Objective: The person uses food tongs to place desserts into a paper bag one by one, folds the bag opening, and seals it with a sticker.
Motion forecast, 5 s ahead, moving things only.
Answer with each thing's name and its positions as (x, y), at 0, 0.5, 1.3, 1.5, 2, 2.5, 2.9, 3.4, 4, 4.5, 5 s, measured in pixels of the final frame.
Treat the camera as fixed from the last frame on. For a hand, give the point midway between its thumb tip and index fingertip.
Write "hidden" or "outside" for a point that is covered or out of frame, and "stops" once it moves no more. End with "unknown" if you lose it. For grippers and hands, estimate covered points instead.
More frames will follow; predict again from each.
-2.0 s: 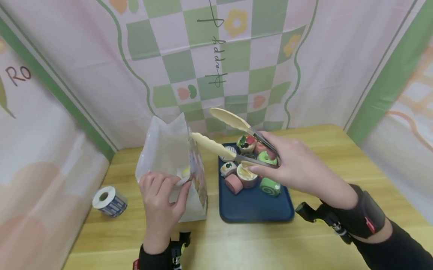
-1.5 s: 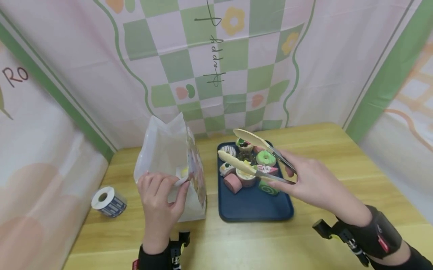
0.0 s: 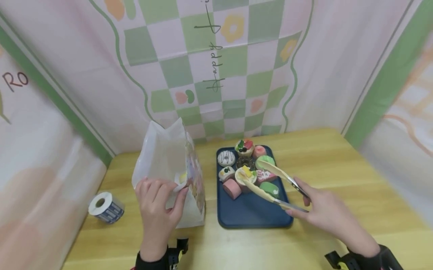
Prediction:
metal tongs with cream tips: (278, 187) (283, 194) (289, 202) (289, 203) (291, 204) (291, 204) (293, 198) (296, 192) (291, 181) (285, 172) (281, 163)
green roll cake: (269, 190) (269, 190) (269, 190) (269, 190) (269, 190) (270, 189) (271, 183) (270, 177) (263, 164) (255, 157) (248, 148)
right hand: (298, 193) (301, 199) (306, 208) (306, 209) (307, 212) (309, 213) (313, 212) (313, 204) (309, 190) (306, 183) (299, 172)

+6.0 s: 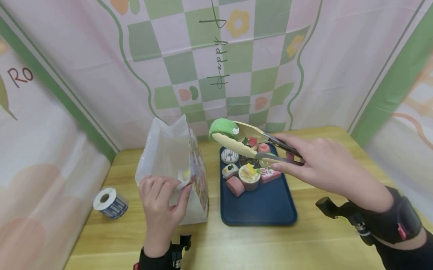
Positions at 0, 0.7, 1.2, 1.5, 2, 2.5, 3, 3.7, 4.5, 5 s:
metal tongs with cream tips: (260, 145) (240, 140) (224, 144) (216, 147) (205, 150) (215, 147) (249, 151) (258, 173) (265, 181) (274, 181)
green roll cake: (224, 130) (203, 126) (185, 133) (178, 138) (169, 143) (185, 177) stops
right hand: (280, 153) (262, 146) (246, 150) (238, 153) (226, 155) (237, 152) (268, 158) (276, 179) (283, 188) (291, 187)

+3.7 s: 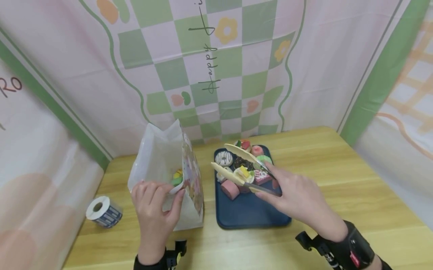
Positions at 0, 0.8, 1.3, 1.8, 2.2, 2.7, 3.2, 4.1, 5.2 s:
metal tongs with cream tips: (250, 174) (258, 182) (267, 182) (279, 181) (284, 183) (285, 187) (286, 189) (285, 190) (293, 181)
pink triangular cake slice: (262, 177) (262, 177) (262, 177) (262, 177) (262, 177) (262, 177) (262, 177) (263, 174) (263, 165)
right hand: (268, 179) (275, 188) (284, 187) (296, 187) (302, 189) (302, 193) (302, 195) (303, 197) (311, 188)

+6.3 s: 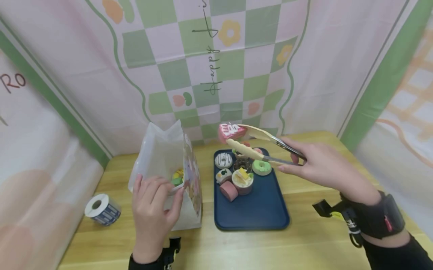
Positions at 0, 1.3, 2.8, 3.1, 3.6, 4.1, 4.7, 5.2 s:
metal tongs with cream tips: (267, 147) (200, 151) (264, 168) (264, 174) (261, 184) (261, 189) stops
pink triangular cake slice: (231, 132) (158, 146) hidden hidden hidden hidden hidden hidden
right hand: (285, 154) (224, 155) (281, 175) (280, 181) (280, 190) (279, 194) stops

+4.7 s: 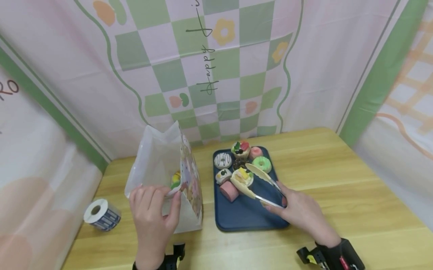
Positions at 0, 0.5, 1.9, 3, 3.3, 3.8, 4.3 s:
metal tongs with cream tips: (262, 188) (262, 190) (262, 178) (248, 152) (241, 148) (231, 139) hidden
round cream cake with yellow fruit topping: (242, 180) (242, 179) (241, 167) (221, 142) (211, 138) (197, 128) hidden
right hand: (279, 192) (278, 194) (281, 183) (267, 157) (259, 151) (251, 143) unknown

